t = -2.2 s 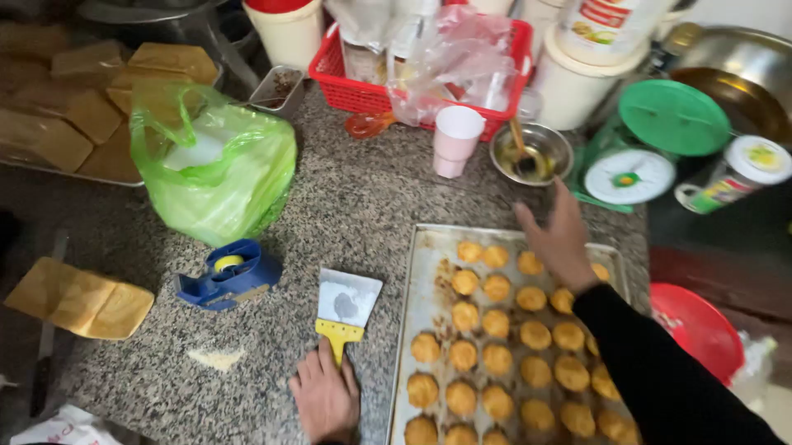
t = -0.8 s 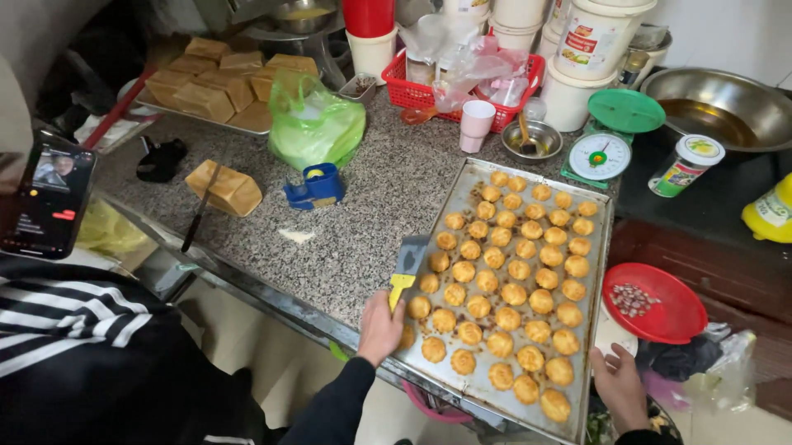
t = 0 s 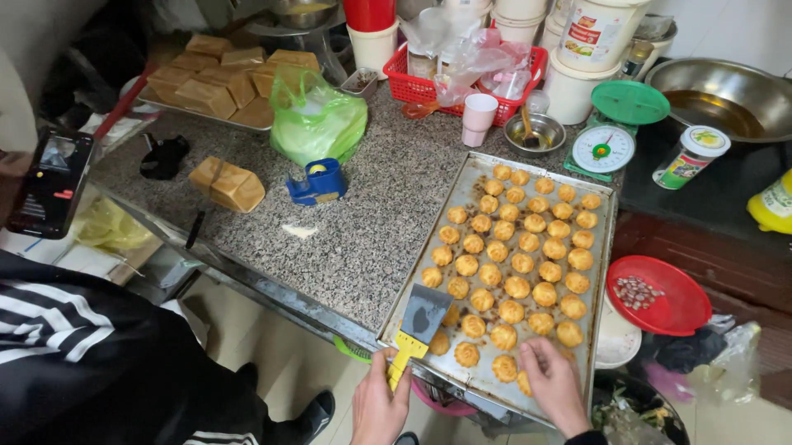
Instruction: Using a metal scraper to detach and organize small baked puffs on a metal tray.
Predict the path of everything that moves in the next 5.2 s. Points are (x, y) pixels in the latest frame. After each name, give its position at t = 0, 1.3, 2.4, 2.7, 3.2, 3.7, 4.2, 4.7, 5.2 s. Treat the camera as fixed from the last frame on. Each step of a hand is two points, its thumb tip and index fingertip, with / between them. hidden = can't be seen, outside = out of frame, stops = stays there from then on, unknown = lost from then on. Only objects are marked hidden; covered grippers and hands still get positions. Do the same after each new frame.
metal scraper with yellow handle: (417, 331) (410, 373) (406, 370) (365, 358) (372, 338) (421, 338) (428, 338) (429, 334) (432, 329)
left hand: (407, 370)/(397, 357) (406, 406)/(404, 381) (401, 405)/(399, 381) (362, 392)/(360, 366) (365, 371)/(363, 346) (422, 365)/(416, 356) (427, 367)/(427, 357) (430, 359)/(428, 349) (433, 353)/(432, 343)
right hand: (523, 351)/(518, 358) (446, 403)/(451, 374) (447, 367)/(451, 350) (415, 336)/(419, 304) (417, 340)/(421, 319) (440, 392)/(449, 382) (440, 391)/(445, 376) (436, 393)/(450, 384) (437, 392)/(451, 389)

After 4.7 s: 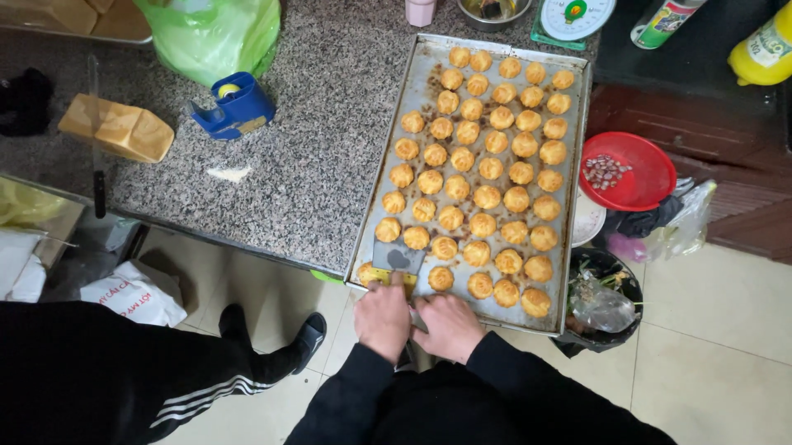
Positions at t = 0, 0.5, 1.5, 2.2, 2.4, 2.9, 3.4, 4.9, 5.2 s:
metal scraper with yellow handle: (395, 268) (397, 262) (323, 290) (398, 247) (403, 244) (405, 232) (356, 247) (412, 209) (412, 203)
golden baked puff: (389, 229) (388, 229) (374, 249) stops
golden baked puff: (416, 237) (417, 234) (395, 254) hidden hidden hidden (409, 260) stops
golden baked puff: (394, 201) (394, 201) (394, 201) (394, 201) (394, 201) (394, 197) (394, 198) (381, 223) (381, 223)
left hand: (399, 294)/(396, 283) (401, 287)/(399, 277) (324, 324)/(316, 300) (395, 274)/(396, 277) (404, 266)/(399, 262) (406, 253)/(405, 249) (361, 275)/(351, 258) (409, 227)/(412, 226) (408, 227)/(411, 218)
right hand: (410, 327)/(422, 314) (410, 327)/(424, 319) (374, 262)/(375, 235) (411, 318)/(422, 312) (408, 327)/(423, 311) (411, 324)/(425, 311) (394, 206)/(397, 183) (420, 323)/(445, 314) (422, 323)/(446, 312)

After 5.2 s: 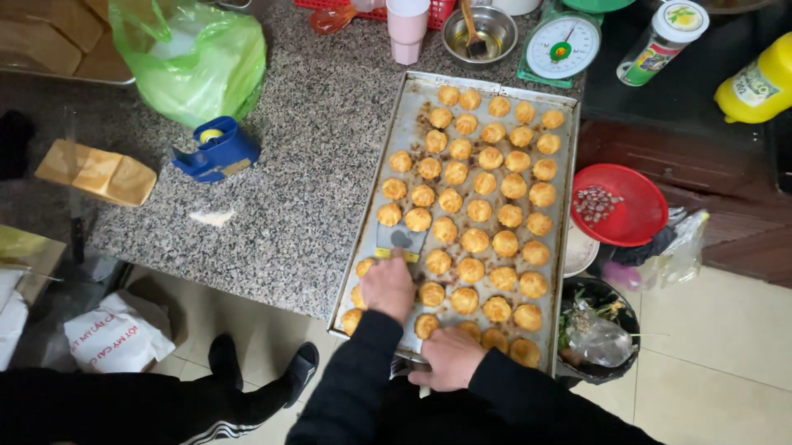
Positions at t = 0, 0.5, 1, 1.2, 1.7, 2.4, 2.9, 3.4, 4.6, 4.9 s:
metal scraper with yellow handle: (398, 247) (389, 263) (321, 280) (314, 279) (372, 233) (397, 220) (407, 198) (410, 184) (330, 230) (334, 225)
golden baked puff: (389, 215) (389, 219) (389, 219) (381, 233) hidden hidden hidden hidden (378, 243) (378, 243)
golden baked puff: (417, 219) (409, 244) stops
golden baked puff: (394, 189) (394, 189) (394, 189) (394, 189) (394, 189) (394, 189) (398, 177) (402, 165) (395, 231) (395, 231)
golden baked puff: (422, 195) (422, 195) (422, 195) (422, 195) (422, 195) (422, 195) (426, 181) (429, 175) (404, 216) (404, 216)
golden baked puff: (400, 162) (400, 162) (400, 162) (400, 162) (400, 162) (400, 162) (400, 162) (403, 149) (402, 167) (389, 185)
golden baked puff: (429, 168) (429, 168) (429, 168) (429, 168) (429, 168) (429, 168) (429, 168) (430, 159) (420, 202) (420, 202)
left hand: (394, 273)/(397, 263) (397, 300)/(386, 292) (324, 308)/(313, 285) (314, 309)/(305, 286) (372, 267)/(369, 255) (394, 241)/(393, 235) (400, 219)/(401, 210) (405, 205)/(406, 194) (325, 255)/(322, 241) (328, 255)/(326, 233)
right hand: (408, 379)/(434, 365) (414, 349)/(441, 355) (390, 236)/(388, 204) (379, 249)/(383, 230) (389, 269)/(400, 248) (398, 285)/(409, 253) (396, 281)/(415, 267) (395, 282)/(412, 266) (401, 160)/(410, 151) (392, 179)/(394, 177)

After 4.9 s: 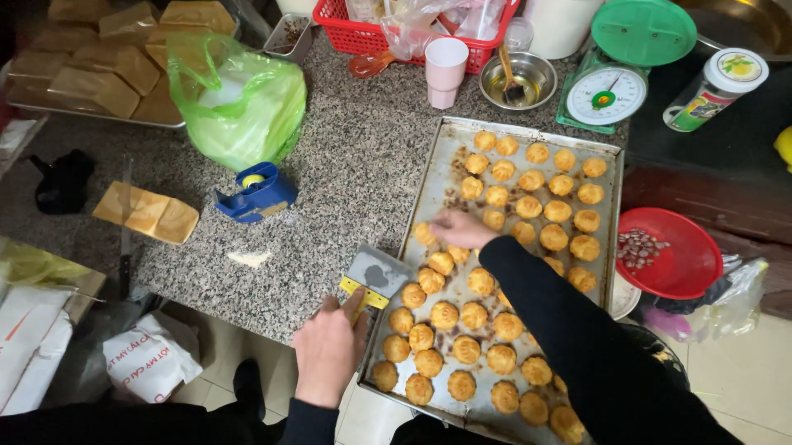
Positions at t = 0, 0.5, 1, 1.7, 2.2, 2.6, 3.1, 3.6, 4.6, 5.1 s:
metal scraper with yellow handle: (371, 282) (414, 235) (445, 224) (453, 208) (455, 182) (457, 166) (436, 171) (413, 229) outside (455, 414)
metal baking tray: (507, 266) (507, 266) (501, 270) (497, 270) (496, 272) (494, 269) (494, 271) (499, 267) (490, 255) (490, 254)
golden baked puff: (424, 232) hidden hidden (413, 251) stops
golden baked puff: (471, 188) (471, 188) (471, 188) (474, 179) (479, 177) (484, 163) (480, 182) stops
golden baked puff: (476, 163) (476, 163) (476, 163) (476, 163) (473, 160) (473, 148) (460, 170) (460, 181) stops
left hand: (365, 314)/(363, 290) (410, 274)/(405, 245) (442, 253)/(438, 245) (452, 234)/(452, 219) (453, 202)/(453, 190) (454, 194)/(454, 180) (436, 186)/(437, 190) (409, 265)/(406, 242) outside outside/(449, 419)
right hand: (428, 229)/(429, 224) (442, 255)/(443, 241) (605, 286)/(612, 266) (609, 285)/(613, 262) (609, 285)/(614, 263) (607, 287)/(616, 266) (608, 285)/(614, 264) (613, 284)/(618, 262) (602, 314)/(609, 298) (606, 315)/(608, 299)

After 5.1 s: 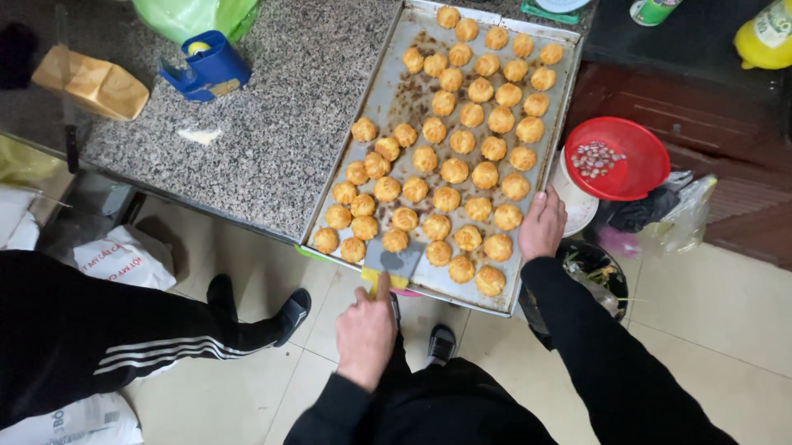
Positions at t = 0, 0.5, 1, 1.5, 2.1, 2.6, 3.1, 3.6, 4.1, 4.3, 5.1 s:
metal scraper with yellow handle: (389, 268) (390, 263) (392, 258) (355, 266) (387, 223) (393, 227) (400, 223) (400, 226) (401, 214) (406, 196) (396, 201)
golden baked puff: (386, 189) (386, 189) (386, 189) (386, 189) (386, 189) (386, 189) (386, 189) (386, 189) (393, 181) (395, 174) (388, 181)
left hand: (378, 304)/(382, 273) (382, 301)/(383, 273) (376, 284)/(383, 277) (340, 297)/(343, 273) (367, 263)/(375, 253) (382, 254)/(381, 264) (399, 253)/(396, 265) (397, 254)/(393, 234) (398, 242)/(396, 224) (406, 224)/(402, 203) (385, 223)/(390, 233)
right hand: (543, 194)/(549, 183) (544, 194)/(550, 184) (547, 190)/(557, 176) (392, 224)/(406, 205) (515, 196)/(529, 179) (538, 203)/(547, 190) (539, 200)/(548, 191) (538, 200)/(547, 190) (537, 198)/(547, 187) (538, 200)/(547, 190) (544, 190)/(554, 178)

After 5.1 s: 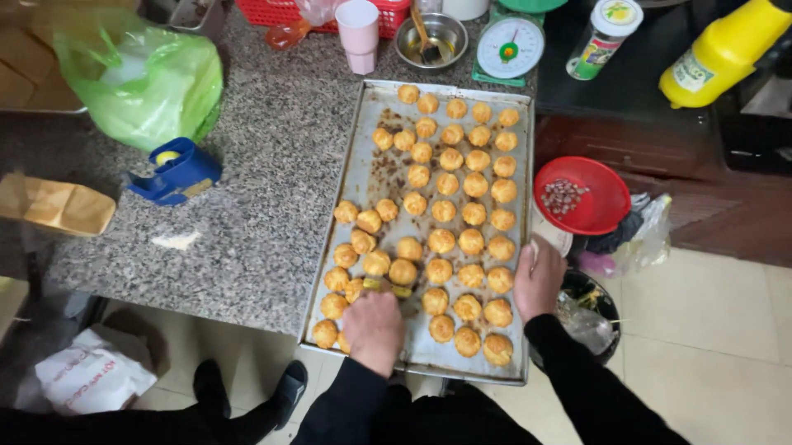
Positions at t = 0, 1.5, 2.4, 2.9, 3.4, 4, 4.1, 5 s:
metal scraper with yellow handle: (389, 283) (369, 269) (403, 249) (406, 234) (410, 207) (388, 210) (380, 216) (309, 218)
golden baked puff: (386, 210) (386, 210) (386, 210) (386, 210) (389, 173) (372, 152) stops
golden baked puff: (415, 204) (415, 204) (415, 204) (415, 204) (414, 194) (399, 204) (387, 210) (371, 208)
golden baked puff: (418, 176) (418, 176) (418, 176) (418, 176) (420, 172) (417, 169) (417, 169) (365, 188)
left hand: (382, 308)/(387, 316) (361, 308)/(355, 274) (406, 279)/(402, 282) (410, 263)/(405, 258) (414, 233)/(412, 238) (383, 233)/(385, 241) (372, 237)/(372, 247) (311, 238)/(297, 266)
right hand: (528, 249)/(534, 235) (461, 230)/(458, 224) (528, 226)/(529, 218) (528, 230)/(528, 219) (531, 230)/(530, 220) (521, 208)/(525, 197) (469, 184)/(467, 176) (368, 184)/(373, 180)

